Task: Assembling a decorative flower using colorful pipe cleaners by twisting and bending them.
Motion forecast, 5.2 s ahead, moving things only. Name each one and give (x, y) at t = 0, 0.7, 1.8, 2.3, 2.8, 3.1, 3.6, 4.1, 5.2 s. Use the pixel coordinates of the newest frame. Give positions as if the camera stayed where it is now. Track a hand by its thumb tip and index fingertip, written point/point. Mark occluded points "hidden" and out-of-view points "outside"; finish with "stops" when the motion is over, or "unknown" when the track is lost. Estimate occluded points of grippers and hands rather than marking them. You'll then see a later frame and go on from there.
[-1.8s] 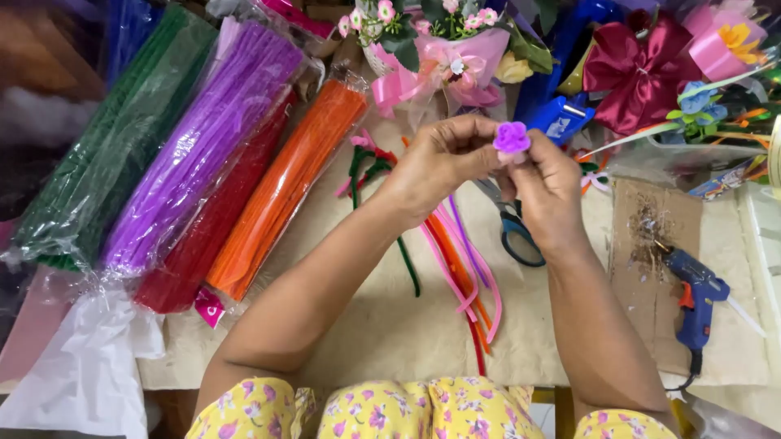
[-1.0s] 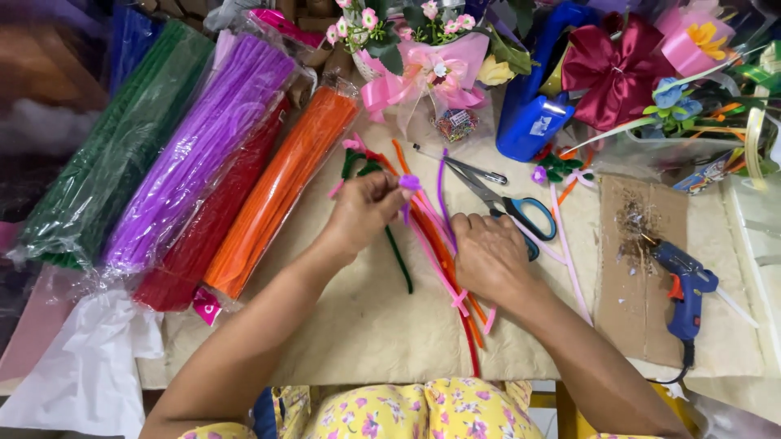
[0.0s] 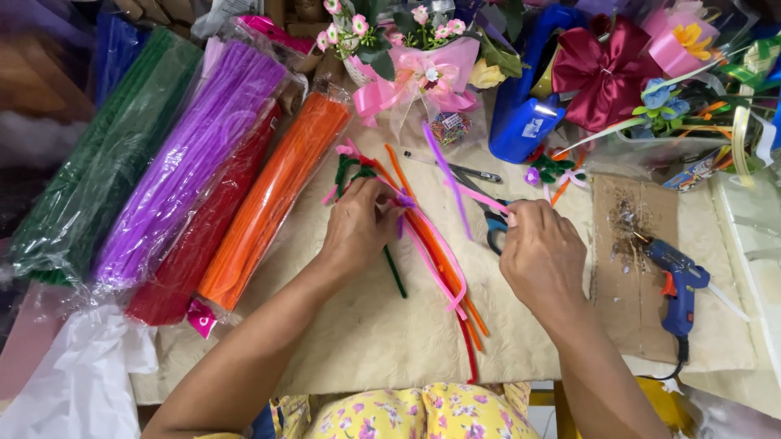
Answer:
purple pipe-cleaner flower head: (404, 200) (426, 192) (426, 192) (426, 192) (426, 192) (426, 192) (426, 192) (422, 190) (407, 200)
long pale pink pipe cleaner: (548, 198) (548, 198) (659, 248) (445, 233) (418, 240) (387, 242) (370, 260) (374, 269) (395, 261)
bright pink pipe cleaner: (504, 211) (536, 217) (703, 257) (459, 260) (559, 178) (583, 183) (466, 174) (509, 210) (478, 190)
left hand: (393, 211)/(390, 197) (420, 192)/(407, 137) (415, 188)/(423, 163) (430, 189)/(443, 180) (407, 181)/(421, 172) (381, 169)/(396, 165) (366, 206)/(365, 180) (378, 210)/(380, 183) (404, 195)/(410, 185)
right hand: (516, 219)/(513, 213) (541, 240)/(545, 228) (675, 270)/(646, 255) (479, 277)/(456, 247) (560, 195)/(576, 183) (574, 201)/(589, 173) (473, 181)/(470, 199) (429, 204)/(418, 178) (421, 192)/(414, 183)

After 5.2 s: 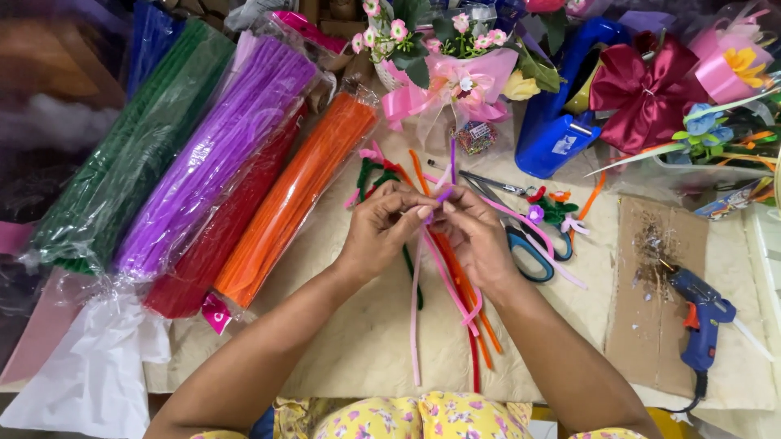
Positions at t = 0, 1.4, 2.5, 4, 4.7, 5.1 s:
purple pipe-cleaner flower head: (431, 212) (421, 199) (422, 193) (439, 188) stops
long pale pink pipe cleaner: (416, 276) (417, 270) (496, 274) (492, 283) (497, 286) (519, 308)
left hand: (429, 208)/(436, 198) (414, 192)/(418, 185) (416, 191)/(423, 179) (428, 202)/(436, 199) (431, 207)/(431, 203) (428, 229)/(425, 228)
right hand: (445, 204)/(438, 195) (450, 200)/(441, 196) (458, 203)/(448, 193) (444, 208)/(436, 216) (439, 210)/(431, 216) (440, 226)/(439, 228)

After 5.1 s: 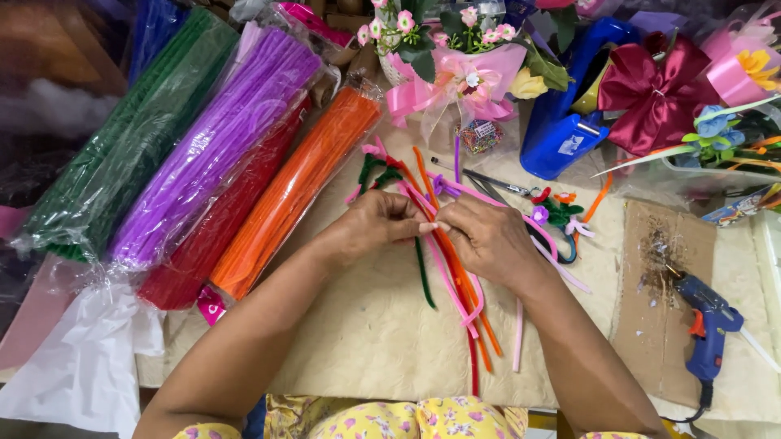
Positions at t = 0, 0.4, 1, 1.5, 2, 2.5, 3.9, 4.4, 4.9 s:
long pale pink pipe cleaner: (520, 310) (519, 313) (515, 305) (516, 329) (515, 306) (519, 336) (512, 335) (511, 336) (510, 322)
left hand: (429, 227)/(425, 226) (432, 216)/(426, 215) (430, 214)/(426, 215) (433, 204)/(433, 205) (433, 221)/(431, 219) (434, 207)/(434, 212) (428, 201)/(432, 194) (426, 200)/(430, 200) (426, 204)/(432, 203)

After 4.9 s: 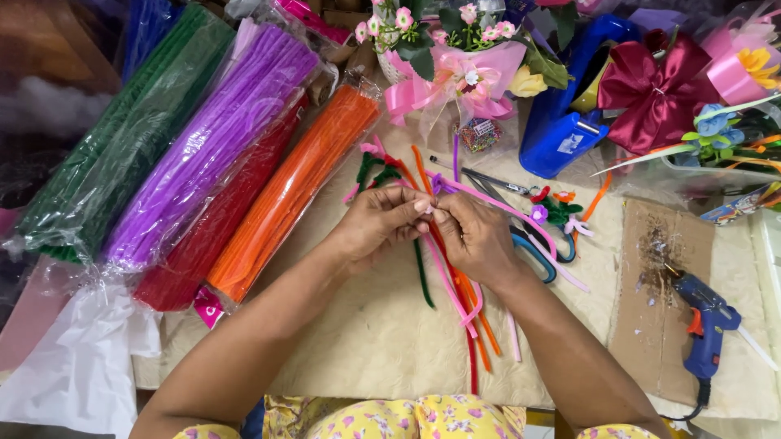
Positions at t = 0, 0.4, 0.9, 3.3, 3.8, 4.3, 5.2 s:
purple pipe-cleaner flower head: (439, 183) (439, 183) (439, 183) (439, 183) (439, 183) (437, 209) (428, 224)
long pale pink pipe cleaner: (510, 321) (508, 305) (510, 311) (523, 324) (524, 316) (491, 287) (422, 236)
right hand: (435, 209)/(436, 217) (437, 210)/(436, 219) (428, 220)/(428, 225) (445, 199)/(445, 199) (452, 199)/(450, 201) (458, 213)/(450, 208) (439, 230)/(429, 229)

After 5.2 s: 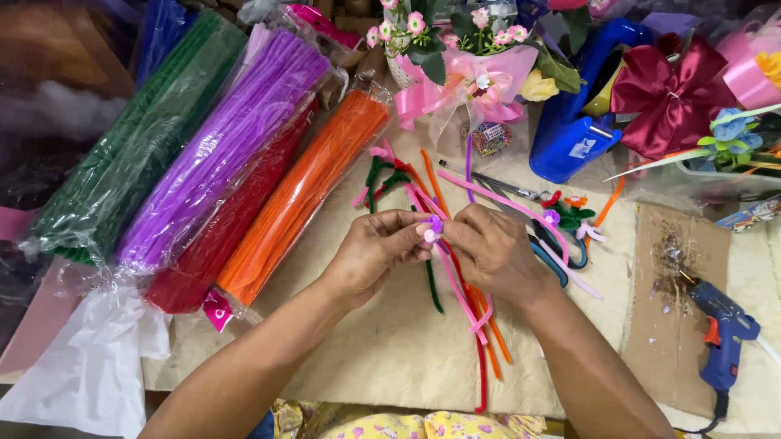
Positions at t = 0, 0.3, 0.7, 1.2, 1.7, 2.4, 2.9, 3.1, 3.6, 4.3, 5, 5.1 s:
purple pipe-cleaner flower head: (436, 226) (435, 224) (429, 224) (427, 230) (425, 232) (429, 227) (433, 244) (430, 232) (433, 235) (435, 249) (435, 261) (435, 264)
long pale pink pipe cleaner: (431, 237) (431, 229) (429, 230) (444, 235) (461, 240) (458, 237) (456, 235) (455, 234) (449, 272) (455, 287) stops
left hand: (429, 225)/(434, 218) (428, 224)/(436, 216) (436, 227)/(435, 217) (427, 225)/(429, 224) (423, 230)/(428, 223) (426, 226)/(427, 220) (434, 240)/(434, 233) (427, 232)/(431, 225) (424, 237)/(432, 228) (433, 253)/(446, 236) (435, 262)/(443, 250) (436, 264)/(444, 252)
right hand: (448, 231)/(438, 229) (455, 228)/(445, 230) (453, 229)/(450, 238) (443, 232)/(445, 242) (441, 228)/(441, 229) (434, 238)/(444, 235) (447, 240)/(449, 244) (452, 232)/(444, 220) (450, 237)/(444, 251) (446, 247)/(437, 264) (454, 256)/(434, 267) (450, 255)/(437, 273)

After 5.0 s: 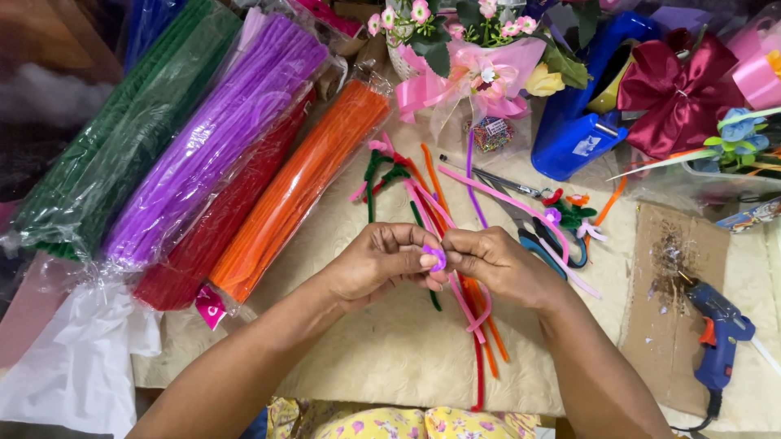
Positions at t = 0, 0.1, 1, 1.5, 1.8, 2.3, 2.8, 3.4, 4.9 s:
purple pipe-cleaner flower head: (433, 259) (433, 261) (408, 212) (420, 222) (420, 222) (420, 226) (399, 199) (366, 172) (367, 160)
long pale pink pipe cleaner: (455, 288) (455, 289) (455, 288) (431, 308) (434, 305) (433, 308) (443, 292) (400, 255) (338, 282)
left hand: (435, 262)/(443, 248) (436, 263)/(444, 251) (423, 218)/(428, 212) (428, 231)/(432, 239) (424, 229)/(429, 235) (423, 233)/(428, 241) (410, 203)/(409, 222) (375, 177)/(389, 176) (371, 169)/(394, 173)
right hand: (453, 254)/(432, 265) (449, 253)/(436, 272) (427, 239)/(413, 248) (440, 232)/(429, 216) (440, 229)/(427, 220) (436, 230)/(424, 221) (438, 231)/(417, 209) (400, 259)/(392, 280) (418, 255)/(410, 237)

